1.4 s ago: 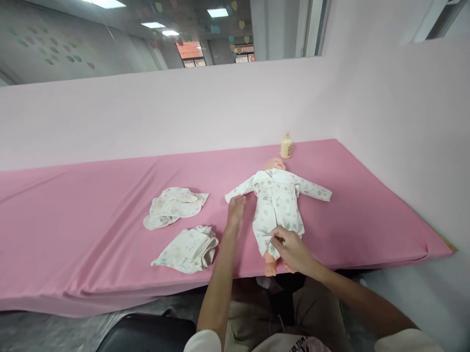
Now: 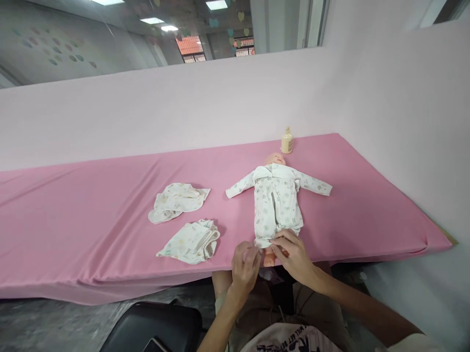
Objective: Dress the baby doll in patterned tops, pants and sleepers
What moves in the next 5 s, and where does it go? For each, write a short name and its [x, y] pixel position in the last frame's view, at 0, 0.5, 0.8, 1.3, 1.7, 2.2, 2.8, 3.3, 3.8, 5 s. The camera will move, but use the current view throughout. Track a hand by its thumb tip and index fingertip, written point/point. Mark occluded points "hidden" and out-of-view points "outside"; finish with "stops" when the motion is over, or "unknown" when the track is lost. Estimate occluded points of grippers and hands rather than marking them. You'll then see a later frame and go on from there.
white patterned baby pants: [277, 209] [277, 212] [276, 212] [276, 213] [279, 211] [280, 213] [279, 212] [280, 222] stops
left hand: [255, 251]/[259, 247] [260, 256]/[262, 255] [257, 267]/[259, 268] [263, 271]/[267, 270] [284, 245]/[291, 232] [281, 231]/[285, 233] [290, 254]/[298, 251] [257, 209]/[260, 206] [261, 187]/[260, 181] [253, 170]/[265, 171]
right hand: [275, 246]/[269, 248] [278, 261]/[276, 268] [287, 261]/[280, 253] [297, 244]/[294, 242] [303, 247]/[299, 251] [307, 239]/[310, 249] [301, 262]/[298, 242] [309, 231]/[300, 225] [291, 184]/[286, 180] [261, 189]/[260, 192]

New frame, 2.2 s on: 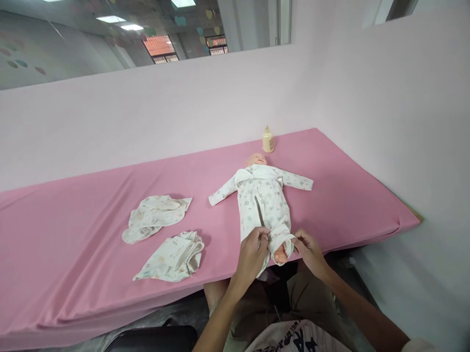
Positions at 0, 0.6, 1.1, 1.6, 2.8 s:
white patterned baby pants: [264, 215] [263, 214] [263, 225] stops
left hand: [265, 235]/[270, 236] [275, 256]/[283, 251] [240, 214]/[243, 211] [243, 190]/[242, 184] [235, 174]/[247, 174]
right hand: [291, 238]/[296, 247] [288, 262]/[283, 243] [293, 230]/[284, 225] [274, 184]/[269, 180] [243, 192]/[243, 195]

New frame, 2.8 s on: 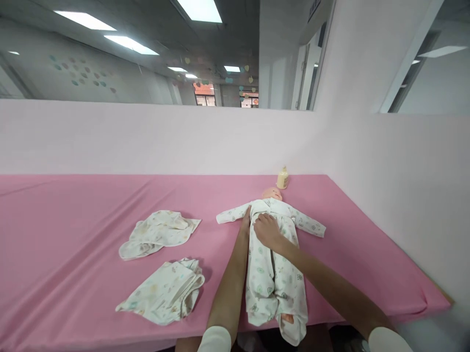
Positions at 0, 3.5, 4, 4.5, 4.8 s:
white patterned baby pants: [275, 269] [268, 262] [273, 263] [281, 275] [281, 275]
right hand: [258, 225]/[256, 228] [288, 220]/[287, 225] [287, 216]/[287, 212] [291, 215]/[291, 216] [287, 216]/[289, 220]

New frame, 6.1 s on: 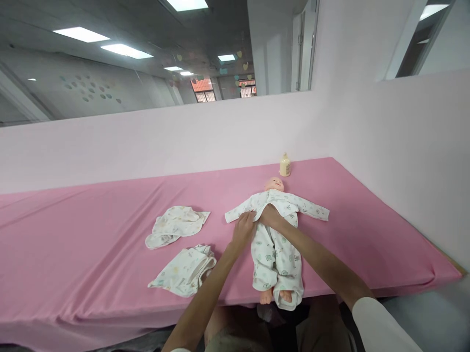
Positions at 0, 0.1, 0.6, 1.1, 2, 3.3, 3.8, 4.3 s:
left hand: [251, 220]/[257, 215] [253, 222]/[256, 216] [246, 217]/[251, 217] [249, 224]/[252, 228] [255, 222]/[254, 220] [271, 232]/[271, 233] [262, 204]/[266, 206] [267, 197]/[269, 192]
right hand: [259, 213]/[258, 218] [258, 215]/[257, 219] [243, 203]/[246, 202] [253, 214]/[255, 222] [301, 221]/[300, 224] [280, 237]/[278, 241] [270, 193]/[273, 192] [275, 190]/[274, 189]

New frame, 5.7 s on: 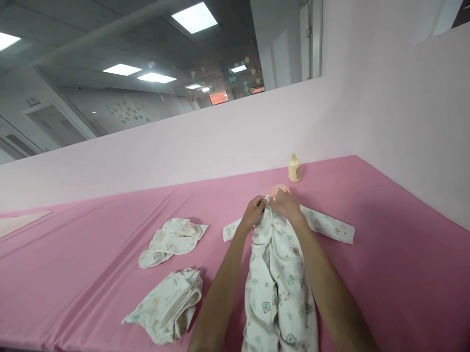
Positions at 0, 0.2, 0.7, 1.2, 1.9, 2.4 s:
right hand: [270, 203]/[273, 203] [274, 209]/[272, 207] [276, 210]/[277, 208] [281, 207]/[281, 209] [279, 226]/[280, 226] [286, 224]/[287, 228]

